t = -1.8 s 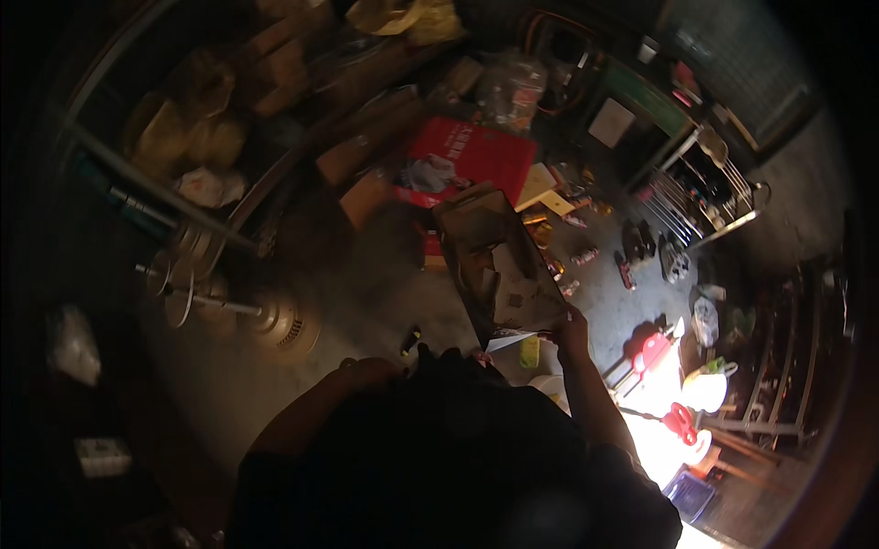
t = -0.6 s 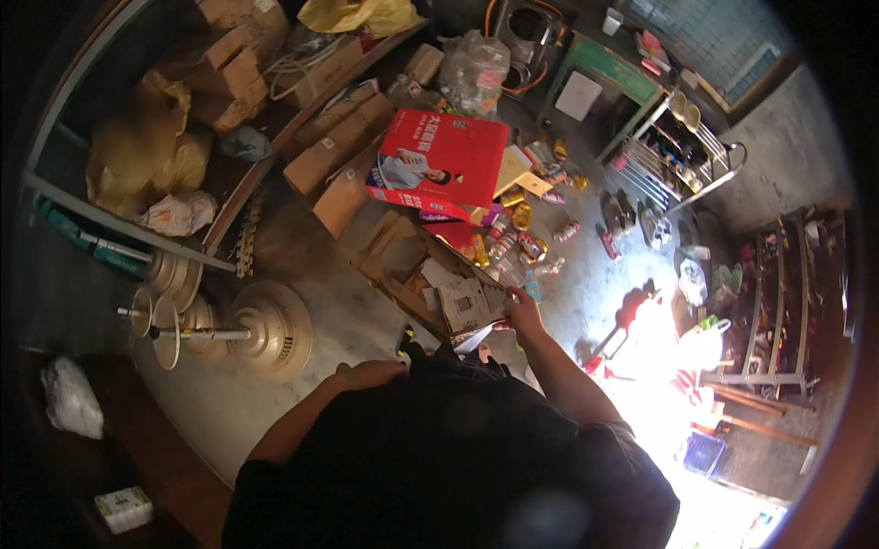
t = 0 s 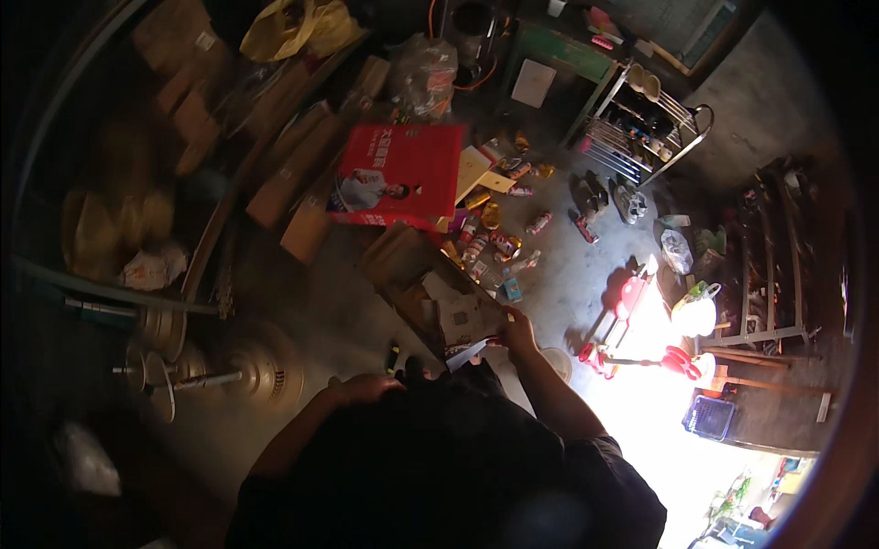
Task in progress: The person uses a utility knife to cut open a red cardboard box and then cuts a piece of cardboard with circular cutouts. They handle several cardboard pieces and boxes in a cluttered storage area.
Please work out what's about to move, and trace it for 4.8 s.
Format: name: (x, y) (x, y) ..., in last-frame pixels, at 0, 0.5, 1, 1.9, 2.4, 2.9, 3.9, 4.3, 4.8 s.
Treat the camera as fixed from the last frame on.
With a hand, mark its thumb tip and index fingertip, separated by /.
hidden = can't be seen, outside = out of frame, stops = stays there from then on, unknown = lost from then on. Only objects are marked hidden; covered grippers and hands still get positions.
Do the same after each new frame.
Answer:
open dark cardboard box with scraps inside: (433, 298) (487, 276) (534, 267) (533, 256) (517, 261) (501, 263) (496, 246) (491, 245) (501, 247)
left hand: (386, 398)/(403, 390) (451, 358)/(451, 341) (491, 343)/(490, 325) (502, 280)/(490, 280) (506, 262)/(494, 269) (468, 270)/(467, 268) (461, 257)/(454, 246) (459, 257)/(453, 248) (465, 262)/(465, 256)
right hand: (500, 327)/(501, 306) (544, 317)/(546, 303) (575, 316)/(580, 305) (551, 304)/(558, 301) (515, 306)/(526, 301) (501, 301)/(511, 302) (503, 305)/(503, 303) (499, 305)/(496, 305) (511, 289)/(509, 291)

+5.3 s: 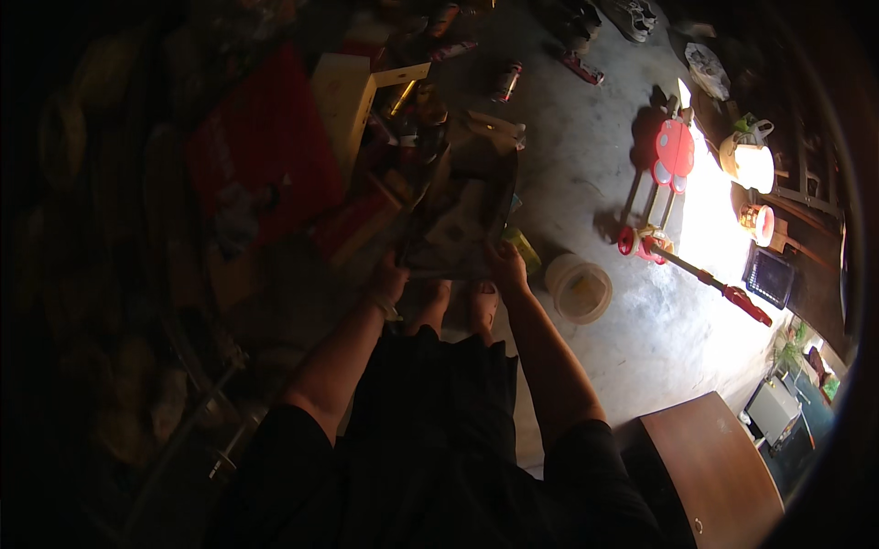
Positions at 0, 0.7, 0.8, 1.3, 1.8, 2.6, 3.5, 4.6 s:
open dark cardboard box with scraps inside: (463, 196) (448, 199) (454, 198) (494, 184) (549, 180) (571, 196) stops
left hand: (407, 269)/(407, 246) (416, 262)/(409, 241) (414, 263)/(406, 245) (420, 281)/(411, 265) (444, 278)/(441, 263) (456, 286)/(453, 275) (456, 325)/(452, 309) (386, 406)/(391, 402)
right hand: (486, 252)/(493, 243) (481, 257)/(486, 241) (483, 253)/(487, 238) (521, 246)/(518, 236) (560, 242)/(563, 231) (581, 240)/(588, 234) (464, 291)/(458, 283) (418, 359)/(414, 354)

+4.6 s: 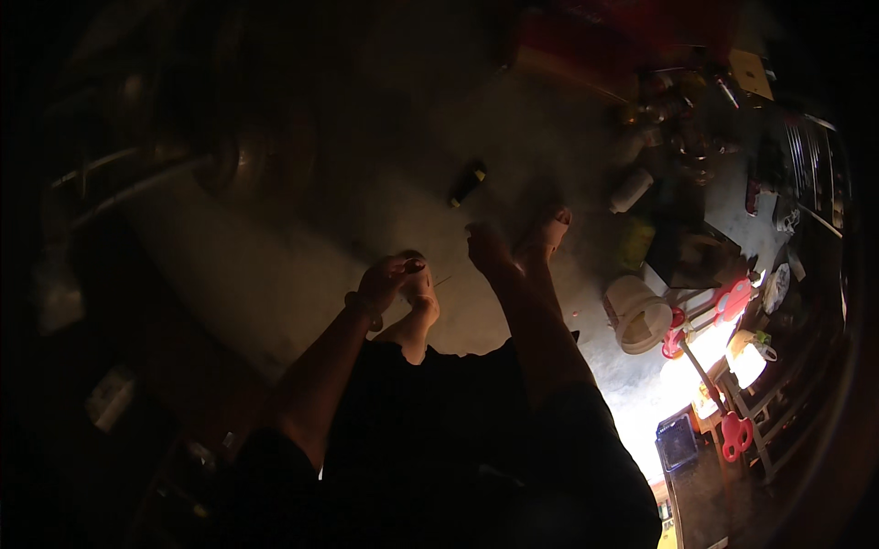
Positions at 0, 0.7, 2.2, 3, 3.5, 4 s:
black and yellow utility knife: (468, 184) (469, 183) (724, 12) hidden hidden hidden
left hand: (417, 265)/(411, 263) (439, 251)/(439, 239) outside/(710, 12) unknown
right hand: (471, 239)/(469, 229) (476, 191)/(475, 181) (736, 83)/(696, 34) unknown

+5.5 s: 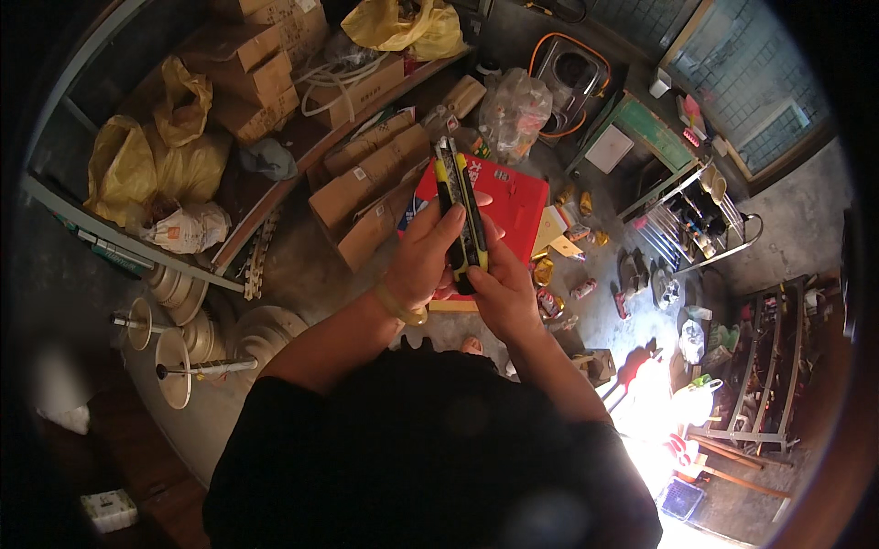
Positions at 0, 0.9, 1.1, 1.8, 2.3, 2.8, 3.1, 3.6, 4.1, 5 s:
black and yellow utility knife: (460, 214) (460, 213) (462, 215) (476, 195) (496, 219) (495, 221) (509, 217) (502, 216) (491, 211) (481, 195)
left hand: (457, 207)/(485, 203) (455, 205)/(487, 202) (457, 208)/(488, 205) (476, 245)/(477, 200) (488, 266)/(498, 231) (476, 271)/(484, 241) (486, 283)/(489, 226) (471, 275)/(487, 235) (462, 273)/(474, 238) (460, 255)/(467, 221)
right hand: (470, 271)/(471, 217) (479, 287)/(472, 216) (480, 286)/(470, 217) (477, 274)/(473, 213) (512, 208)/(495, 190) (516, 206)/(497, 192) (539, 193)/(514, 181) (533, 195)/(508, 181) (500, 205)/(496, 182) (487, 192)/(485, 167)

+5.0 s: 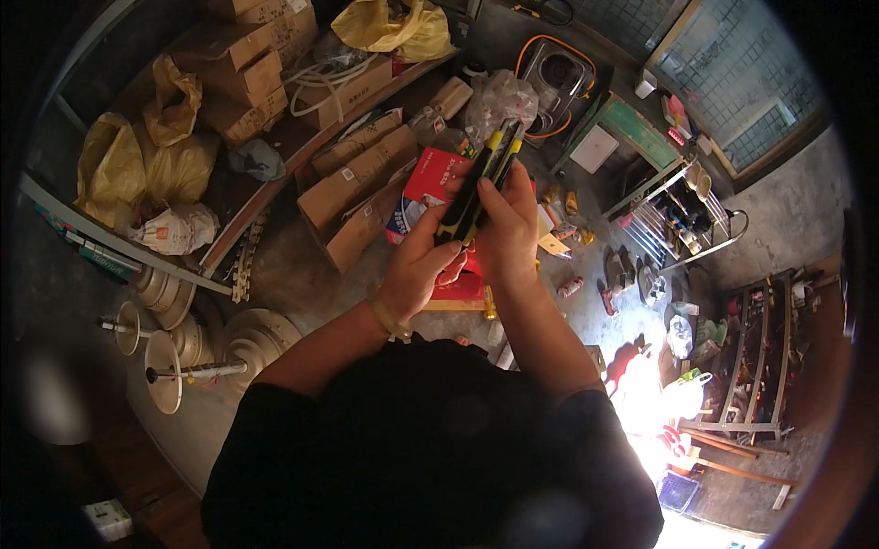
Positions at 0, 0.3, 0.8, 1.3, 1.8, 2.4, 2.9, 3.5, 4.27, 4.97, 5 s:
black and yellow utility knife: (479, 185) (478, 184) (475, 190) (479, 193) (470, 192) (470, 187) (448, 175) (447, 170) (450, 176) (441, 188) (440, 189)
left hand: (458, 244)/(465, 212) (456, 243)/(463, 210) (454, 247)/(459, 217) (463, 242)/(466, 218) (462, 244)/(464, 226) (450, 238)/(448, 201) (419, 204)/(439, 197) (422, 206)/(437, 190) (431, 221)/(437, 200) (428, 233)/(433, 213) (427, 234)/(432, 213)
right hand: (485, 181)/(483, 158) (482, 178)/(481, 157) (476, 187)/(479, 164) (481, 189)/(483, 172) (468, 191)/(473, 165) (464, 194)/(468, 169) (449, 210)/(461, 166) (438, 236)/(454, 171) (447, 230)/(444, 195) (443, 227)/(438, 210) (442, 227)/(437, 210)

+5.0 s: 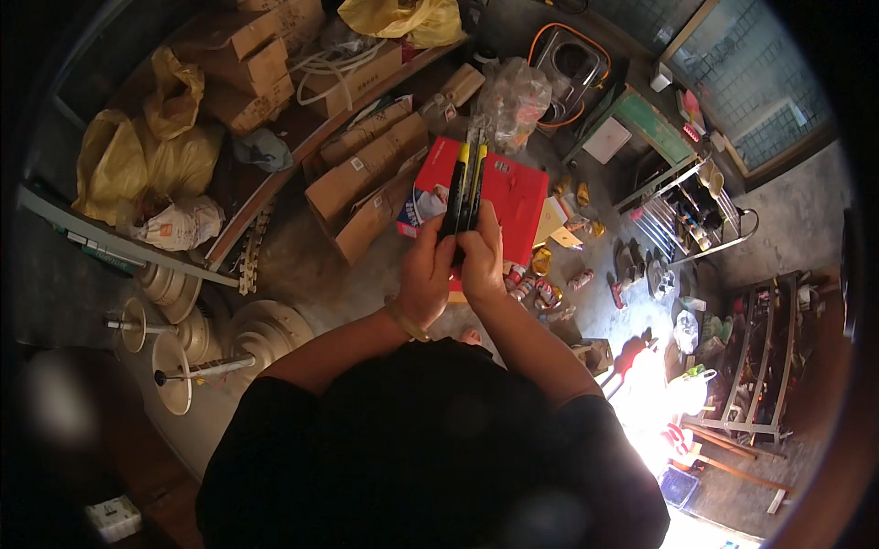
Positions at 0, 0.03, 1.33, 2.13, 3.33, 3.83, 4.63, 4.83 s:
black and yellow utility knife: (464, 192) (463, 193) (477, 252) (492, 257) (449, 227) (453, 223) (497, 229) (504, 242)
large red printed cardboard box: (477, 200) (477, 200) (477, 200) (477, 200) (473, 191) (468, 181) (494, 191) (483, 186)
left hand: (450, 240)/(455, 218) (449, 241)/(454, 218) (473, 267)/(475, 268) (420, 241)/(409, 241) (413, 221)/(410, 221) (415, 210)/(409, 210) (503, 222)/(501, 211) (472, 220)/(469, 214)
right hand: (466, 234)/(460, 215) (465, 234)/(459, 215) (470, 255)/(466, 254) (483, 260)/(486, 268) (445, 238)/(456, 232) (444, 234)/(458, 228) (492, 241)/(495, 241) (495, 244)/(498, 248)

